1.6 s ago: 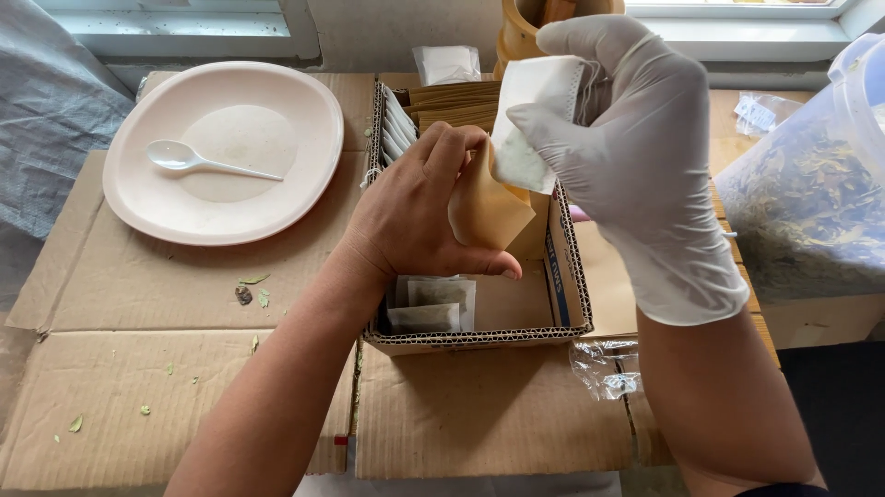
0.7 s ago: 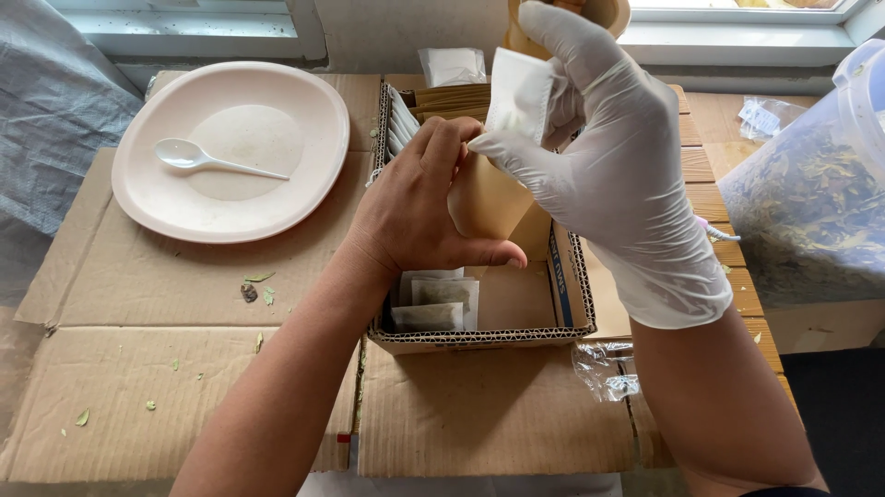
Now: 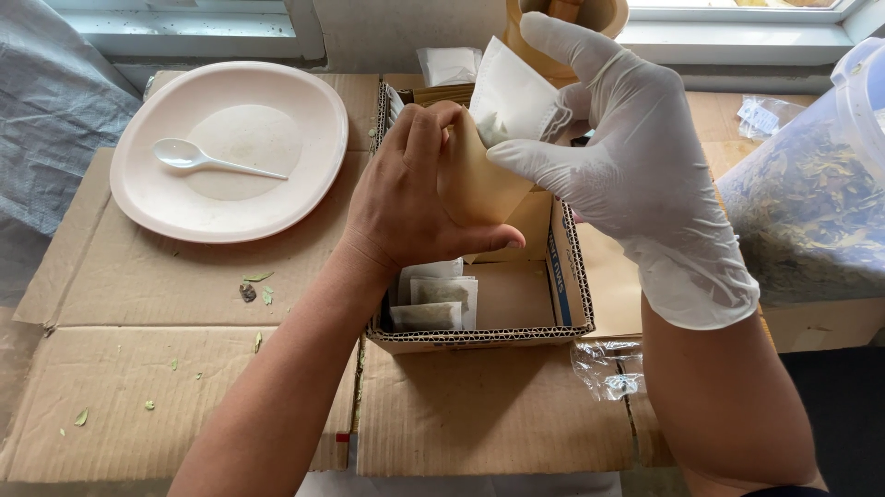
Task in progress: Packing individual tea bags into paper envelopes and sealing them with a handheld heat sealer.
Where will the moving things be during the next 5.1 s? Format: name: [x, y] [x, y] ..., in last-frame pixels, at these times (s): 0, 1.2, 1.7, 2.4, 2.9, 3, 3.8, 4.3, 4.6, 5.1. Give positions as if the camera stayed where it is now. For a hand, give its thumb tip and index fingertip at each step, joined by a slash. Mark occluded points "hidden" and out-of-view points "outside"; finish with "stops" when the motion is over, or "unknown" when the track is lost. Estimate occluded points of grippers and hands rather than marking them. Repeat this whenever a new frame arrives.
white tea bag: [512, 97] [522, 120] [527, 126] [530, 127] [532, 134] [528, 134] hidden hidden hidden hidden
brown paper envelope: [480, 177] [476, 164] [478, 165] [488, 167] [484, 159] [483, 156] [478, 154] stops
left hand: [525, 240]/[460, 123] [519, 218]/[464, 110] [508, 215]/[471, 107] [501, 218]/[478, 105] [503, 212]/[477, 104] [506, 211]/[474, 101] stops
right hand: [495, 142]/[520, 22] [497, 172]/[516, 1] [504, 169]/[521, 14] [533, 144]/[516, 15] [494, 175]/[519, 32] [486, 176]/[519, 34] [491, 184]/[507, 34] [496, 184]/[511, 27] [501, 178]/[500, 40] [484, 174]/[493, 35]

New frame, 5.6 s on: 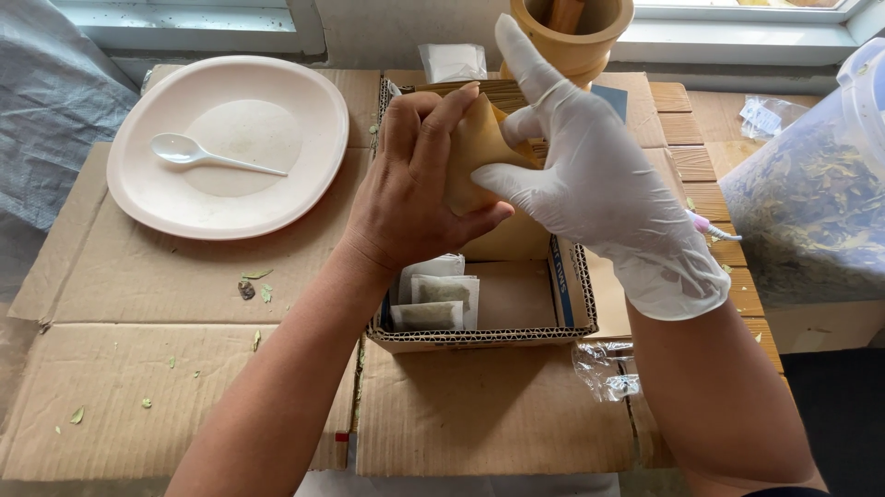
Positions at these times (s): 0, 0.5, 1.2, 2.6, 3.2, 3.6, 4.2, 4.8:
brown paper envelope: [477, 150] [475, 150] [480, 163] [501, 212] [501, 203] stops
left hand: [513, 207]/[468, 92] [516, 205]/[467, 94] [525, 216]/[461, 90] [491, 200]/[476, 180] [491, 201]/[480, 158] [480, 170]/[492, 109] [576, 243]/[558, 149] [636, 207]/[609, 173]
right hand: [491, 177]/[506, 19] [499, 179]/[486, 33] [512, 163]/[519, 16] [535, 192]/[502, 98] [523, 199]/[496, 105] [522, 186]/[482, 116] [578, 200]/[560, 155] [673, 172]/[672, 146]

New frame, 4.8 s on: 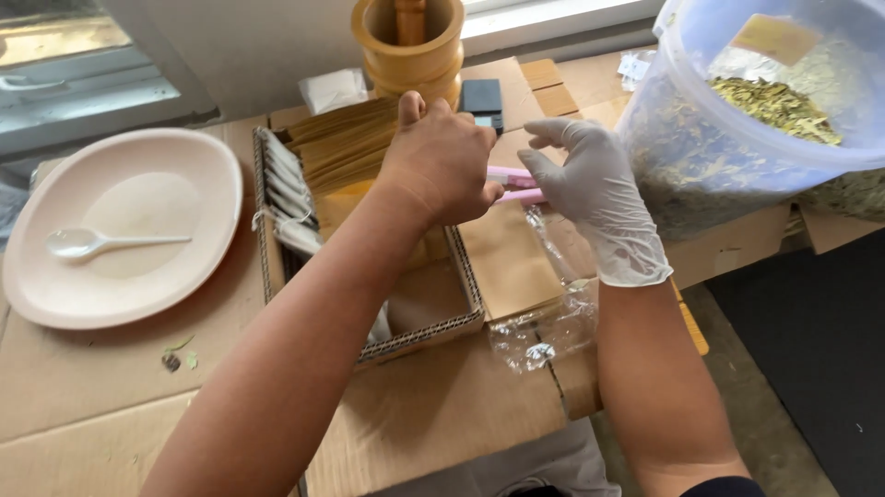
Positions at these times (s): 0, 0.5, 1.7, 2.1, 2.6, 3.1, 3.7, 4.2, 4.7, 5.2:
brown paper envelope: [353, 214] [353, 214] [353, 214] [353, 214] [353, 214] [361, 233] [353, 255] stops
pink handheld heat sealer: [517, 185] [540, 179] [541, 169] [502, 143] [399, 155] [395, 175] [381, 200] [376, 204] [378, 210] [378, 212]
left hand: [504, 189]/[475, 164] [534, 193]/[521, 192] [525, 182]/[504, 160] [461, 147]/[450, 119] [341, 232]/[309, 195] [333, 225]/[333, 205] [338, 225]/[295, 193] [350, 239]/[303, 195] [349, 239]/[325, 207] [352, 246]/[330, 203]
right hand: [525, 150]/[524, 126] [541, 192]/[526, 161] [526, 188]/[531, 142] [521, 183]/[524, 126] [417, 211]/[393, 121] [406, 209]/[388, 146] [391, 229]/[378, 169] [380, 227]/[379, 183] [397, 230]/[373, 184] [385, 237]/[377, 184]

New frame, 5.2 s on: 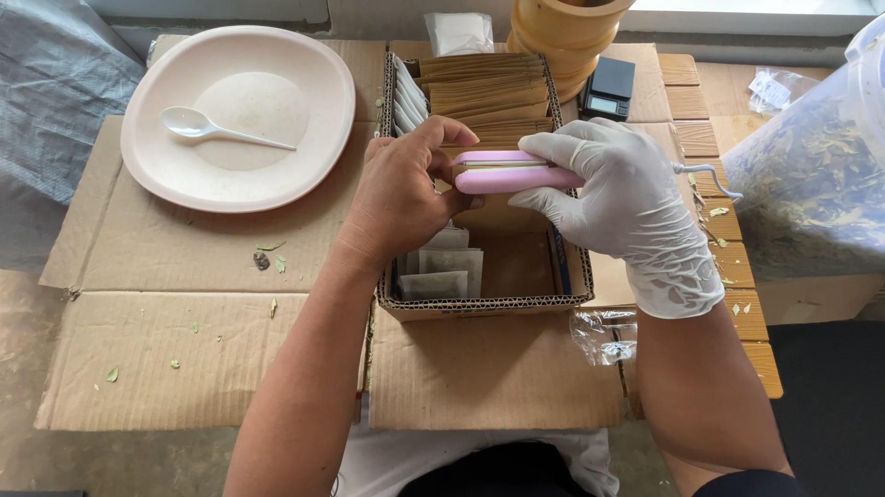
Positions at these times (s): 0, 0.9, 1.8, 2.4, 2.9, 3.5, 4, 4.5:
brown paper envelope: [495, 204] [500, 205] [503, 198] [502, 195] [504, 192] [500, 201] [513, 199] [518, 203]
pink handheld heat sealer: [520, 171] [525, 163] [533, 153] [526, 153] [528, 151] [520, 166] stops
left hand: [478, 198]/[471, 149] [490, 177]/[466, 175] [494, 190]/[464, 170] [492, 181]/[457, 189] [495, 189]/[460, 177] [491, 187]/[477, 161] [516, 197]/[504, 147] [527, 188]/[511, 168]
right hand: [515, 198]/[524, 143] [520, 191]/[535, 119] [528, 150]/[550, 167] [532, 145]/[545, 168] [534, 142]/[549, 168] [520, 161]/[544, 178] [530, 157]/[548, 174] [527, 158]/[545, 177]

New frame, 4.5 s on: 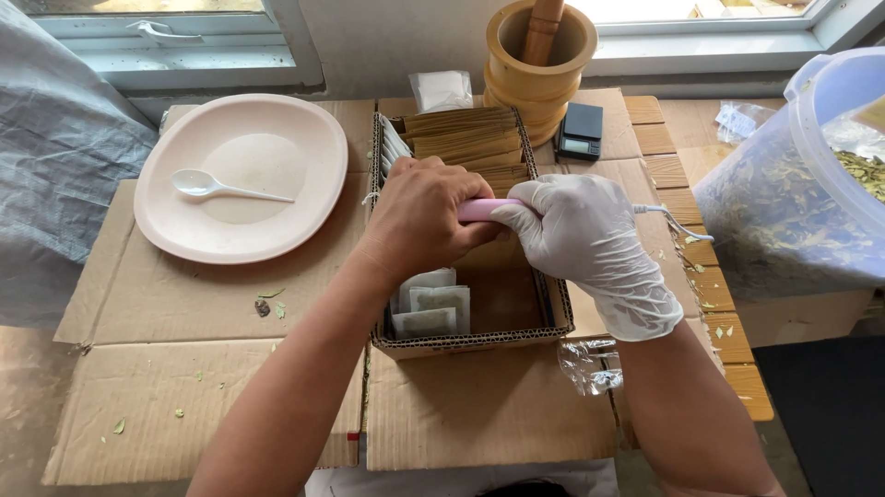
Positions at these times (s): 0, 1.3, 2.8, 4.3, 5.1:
brown paper envelope: [492, 246] [482, 234] [472, 232] stops
pink handheld heat sealer: [501, 210] [499, 194] [486, 191] [484, 181] [483, 182]
left hand: [503, 230]/[487, 212] [480, 193]/[466, 201] [463, 195]/[454, 193] [456, 179]/[449, 181] [455, 179]/[450, 180]
right hand: [499, 204]/[518, 219] [508, 197]/[511, 181] [499, 193]/[493, 169] [494, 184]/[490, 157] [495, 186]/[492, 159]

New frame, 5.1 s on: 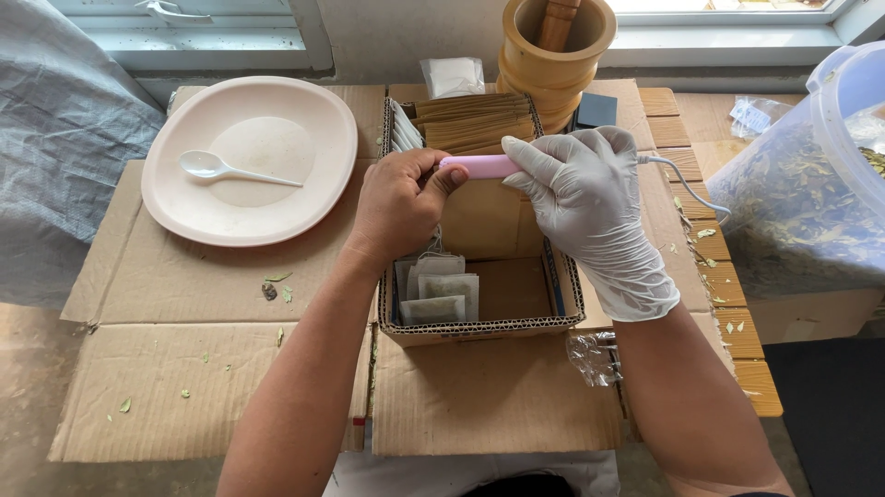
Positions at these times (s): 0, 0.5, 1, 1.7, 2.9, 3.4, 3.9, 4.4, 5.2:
pink handheld heat sealer: [496, 167] [497, 167] [496, 162] [488, 153] [491, 159] [491, 158] [491, 159] [491, 160] [518, 147]
left hand: [468, 163]/[462, 166] [467, 163]/[462, 167] [469, 158]/[463, 165] [460, 149]/[450, 161] [461, 152]/[459, 164] [461, 155]/[460, 165] [459, 155]/[459, 165] [461, 154]/[458, 164] [475, 220]/[458, 140]
right hand: [509, 171]/[507, 143] [509, 172]/[505, 141] [507, 168]/[503, 138] [503, 159]/[500, 137] [501, 160]/[499, 139] [501, 161]/[497, 142] [502, 160]/[498, 140] [499, 161]/[498, 139] [531, 148]/[531, 126]

